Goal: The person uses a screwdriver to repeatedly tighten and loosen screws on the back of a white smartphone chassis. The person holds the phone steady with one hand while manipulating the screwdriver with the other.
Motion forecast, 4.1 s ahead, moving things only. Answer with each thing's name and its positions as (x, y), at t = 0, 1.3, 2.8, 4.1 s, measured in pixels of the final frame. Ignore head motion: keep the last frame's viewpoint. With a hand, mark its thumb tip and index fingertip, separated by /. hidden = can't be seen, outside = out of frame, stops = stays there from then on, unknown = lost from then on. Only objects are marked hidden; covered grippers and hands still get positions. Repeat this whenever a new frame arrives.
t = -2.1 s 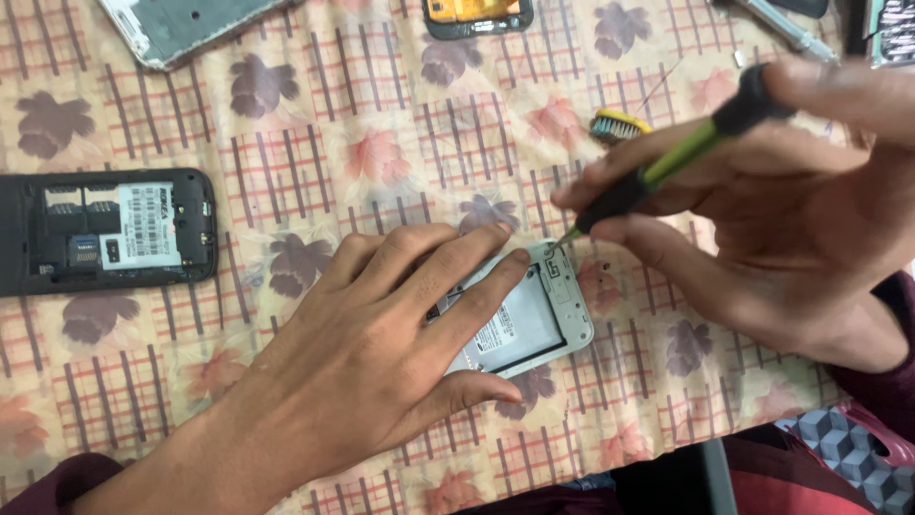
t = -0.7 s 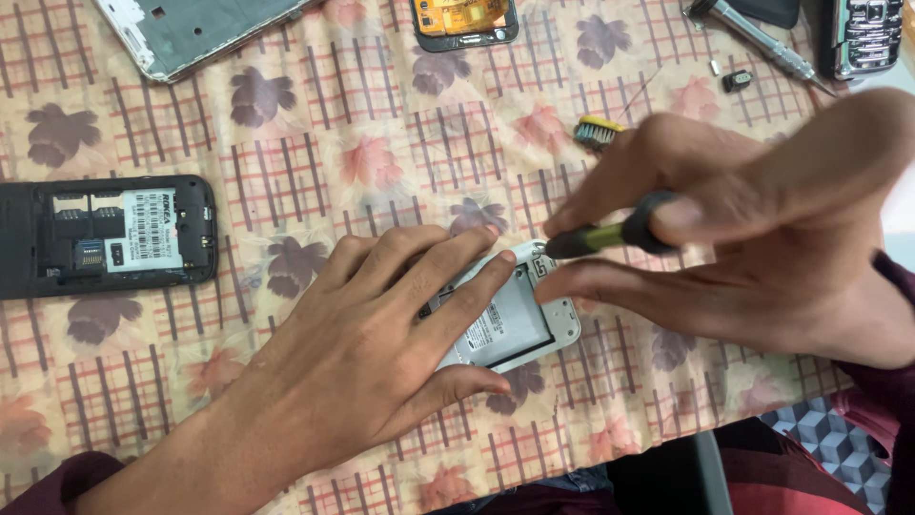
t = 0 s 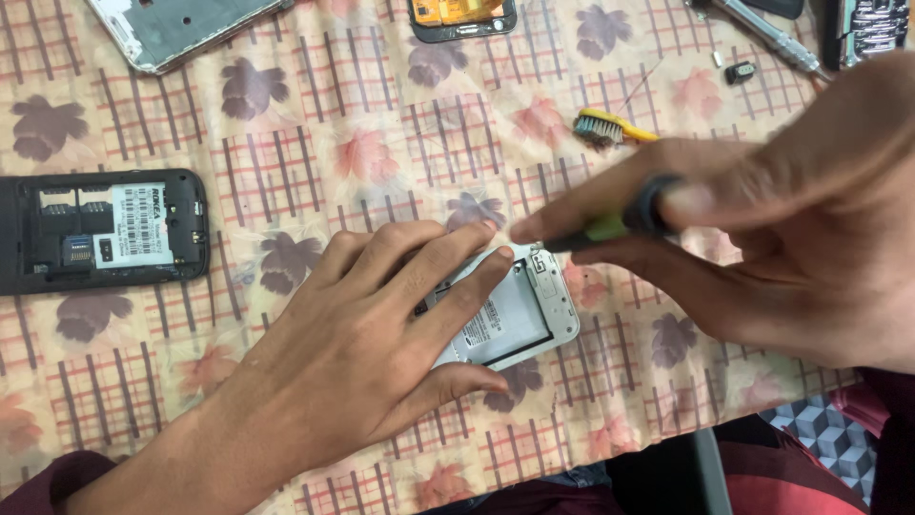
green and black screwdriver: (603, 227) (588, 224) (671, 331) (673, 302)
left hand: (494, 393)/(490, 268) (478, 356)/(482, 279) (485, 406)/(482, 285) (480, 383)/(480, 288)
right hand: (616, 276)/(556, 222) (588, 272)/(596, 219) (731, 367)/(624, 318) (640, 348)/(614, 271)

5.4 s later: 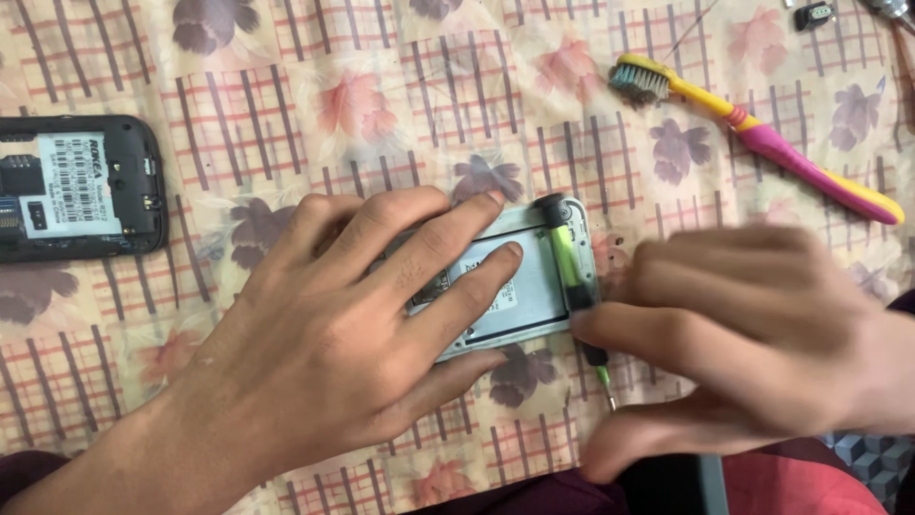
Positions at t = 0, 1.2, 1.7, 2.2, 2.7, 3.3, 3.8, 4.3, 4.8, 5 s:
white smartphone chassis: (480, 280) (480, 281) (483, 279) (482, 281) (481, 281) (415, 249) (429, 165) (379, 229) (389, 240) (426, 292)
green and black screwdriver: (578, 293) (727, 282) (746, 288) (733, 343) (740, 315) (812, 201) (850, 159) (679, 198) (756, 176) (804, 140)
left hand: (488, 377)/(491, 271) (490, 375)/(490, 268) (490, 379)/(489, 267) (486, 377)/(489, 269) (485, 375)/(490, 256) (450, 279)/(469, 257) (376, 229)/(373, 154) (374, 227)/(346, 96) (388, 221)/(382, 117) (436, 269)/(453, 208)
right hand: (587, 366)/(599, 305) (712, 325)/(649, 285) (665, 318)/(655, 296) (663, 364)/(650, 310) (698, 336)/(665, 308) (834, 201)/(811, 166) (779, 191)/(746, 143) (746, 192)/(647, 208) (704, 209)/(727, 167) (724, 187)/(719, 136)

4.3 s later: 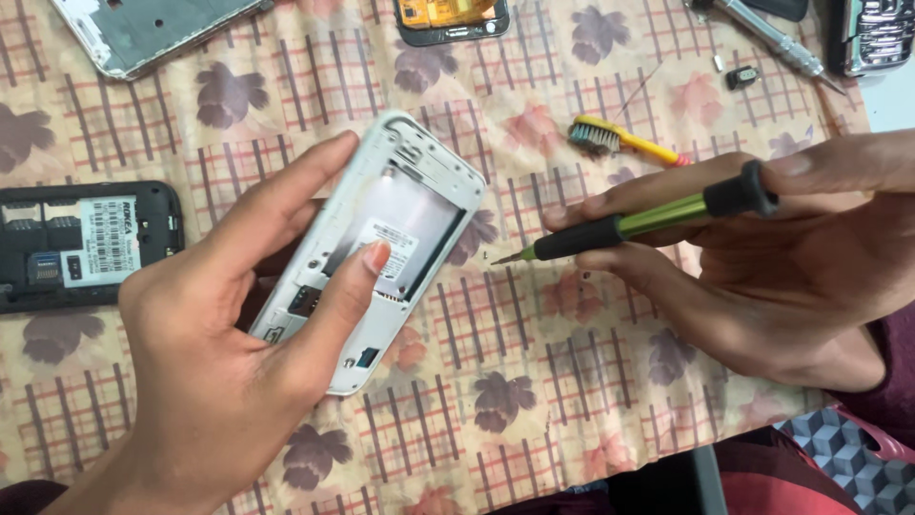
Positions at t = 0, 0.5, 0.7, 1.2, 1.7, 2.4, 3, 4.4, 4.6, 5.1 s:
white smartphone chassis: (369, 255) (379, 265) (413, 311) (432, 308) stops
green and black screwdriver: (646, 220) (703, 197) (740, 164) (722, 162) (711, 153) (714, 153) (707, 151) (624, 190) (596, 237) (597, 243)
left hand: (365, 254)/(339, 143) (379, 249)/(372, 159) (422, 290)/(435, 235) (432, 306)/(446, 260) (436, 306)/(448, 264) (431, 308)/(449, 264) (432, 310)/(448, 261) (436, 311)/(450, 265) (435, 317)/(450, 262) (440, 308)/(449, 264)
right hand: (704, 213)/(620, 231) (663, 229)/(678, 190) (678, 208)/(669, 164) (661, 222)/(645, 177) (668, 215)/(645, 170) (679, 214)/(651, 167) (656, 203)/(642, 159) (589, 261)/(583, 185) (625, 248)/(547, 219) (569, 297)/(530, 234)

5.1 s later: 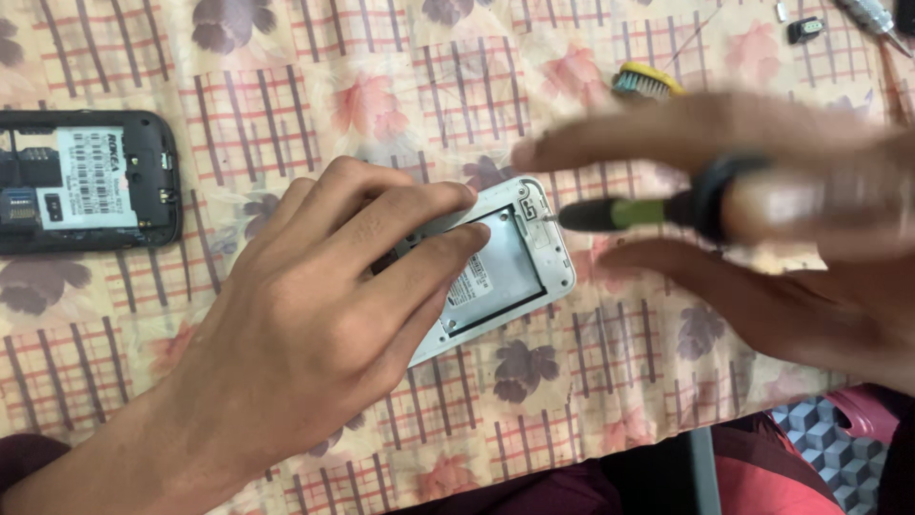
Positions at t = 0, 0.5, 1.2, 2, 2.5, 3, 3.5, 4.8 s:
white smartphone chassis: (457, 276) (465, 277) (455, 276) (461, 269) (458, 275) (462, 278) (466, 284) (462, 330)
green and black screwdriver: (640, 213) (638, 224) (662, 216) (623, 167) (595, 224) (635, 230) (664, 160) (614, 200)
left hand: (459, 278)/(473, 231) (467, 285)/(482, 221) (489, 379)/(526, 289) (489, 365)/(530, 279) (494, 369)/(529, 282) (497, 371)/(523, 293) (497, 379)/(518, 220) (426, 246)/(460, 109)
right hand: (603, 271)/(566, 200) (622, 280)/(595, 224) (647, 277)/(621, 203) (588, 263)/(583, 187) (618, 279)/(574, 222) (619, 313)/(568, 271) (610, 247)/(626, 158) (599, 267)/(558, 204)

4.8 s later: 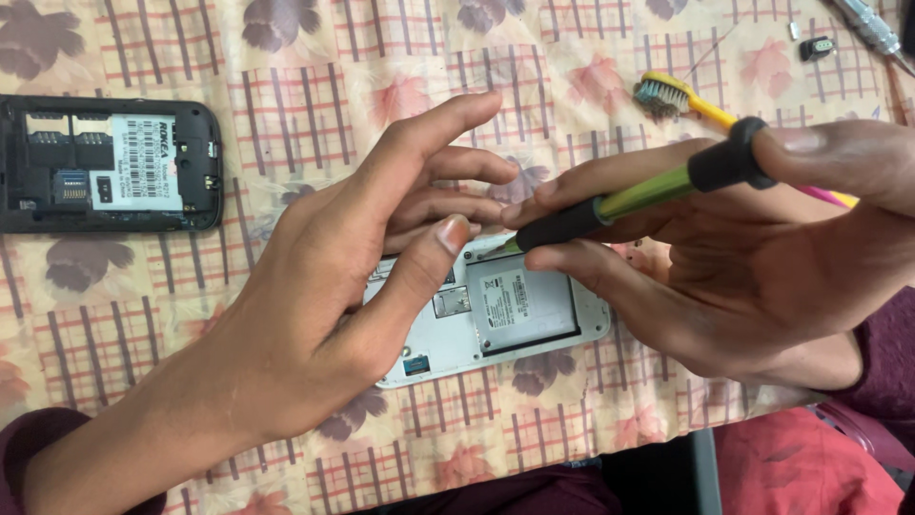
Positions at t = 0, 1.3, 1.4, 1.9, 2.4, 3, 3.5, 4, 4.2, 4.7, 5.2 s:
white smartphone chassis: (483, 308) (524, 319) (519, 318) (511, 317) (507, 322) (511, 322) (513, 321) (500, 313) (500, 310) (517, 314) (530, 324)
green and black screwdriver: (629, 200) (535, 228) (532, 233) (547, 241) (553, 220) (543, 205) (560, 181) (559, 207) (561, 198) (561, 230) (557, 228)
left hand: (449, 234)/(487, 105) (425, 202)/(485, 122) (430, 208)/(489, 129) (406, 226)/(502, 176) (425, 221)/(494, 180) (434, 219)/(499, 168) (311, 210)/(360, 209) (320, 259)/(361, 258) (328, 249)/(359, 270) (427, 305)/(391, 324) (483, 454)/(449, 430)
right hand: (611, 265)/(574, 202) (528, 285)/(595, 230) (520, 284)/(583, 244) (533, 279)/(571, 256) (561, 248)/(608, 209) (525, 253)/(593, 142) (521, 244)/(651, 109) (535, 251)/(652, 152) (532, 234)/(642, 124) (509, 281)/(628, 187) (520, 271)/(627, 172)

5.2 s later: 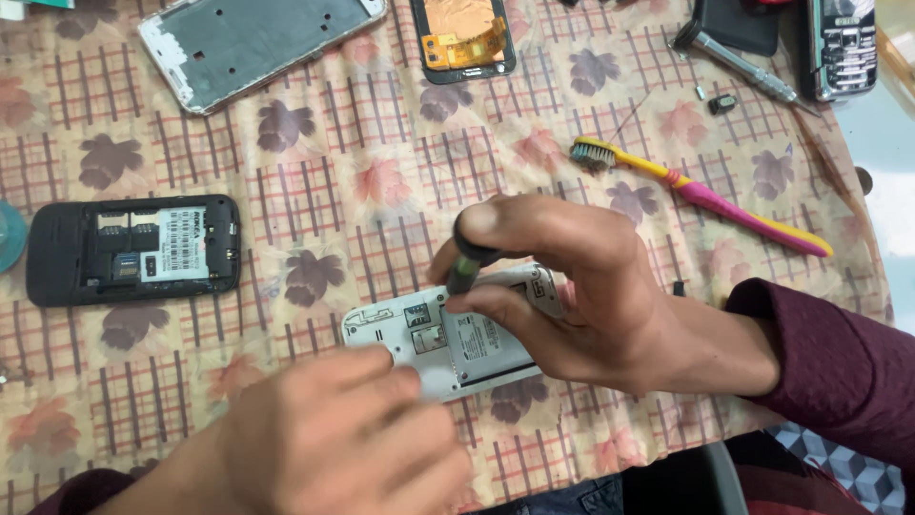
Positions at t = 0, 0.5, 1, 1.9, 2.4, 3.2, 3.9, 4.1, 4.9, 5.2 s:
white smartphone chassis: (452, 343) (448, 336) (439, 343) (435, 336) (432, 340) (442, 339) (437, 338) stops
green and black screwdriver: (466, 265) (494, 262) (484, 268) (462, 250) (480, 265) (470, 265) (484, 251) (484, 250) (485, 250) (495, 248)
left hand: (444, 472)/(411, 450) (424, 326)/(406, 338) (412, 315)/(413, 335) (422, 316)/(426, 329) (415, 308)/(430, 324) (409, 321)/(420, 323) (424, 327)/(414, 330) (423, 329)/(415, 329) (413, 319)/(417, 325) (413, 315)/(418, 326)
right hand: (457, 304)/(487, 219) (478, 295)/(495, 199) (470, 302)/(496, 221) (461, 283)/(479, 210) (477, 275)/(506, 214) (474, 282)/(508, 222) (505, 255)/(535, 183) (504, 263)/(514, 182) (500, 261)/(515, 170) (521, 264)/(528, 180)

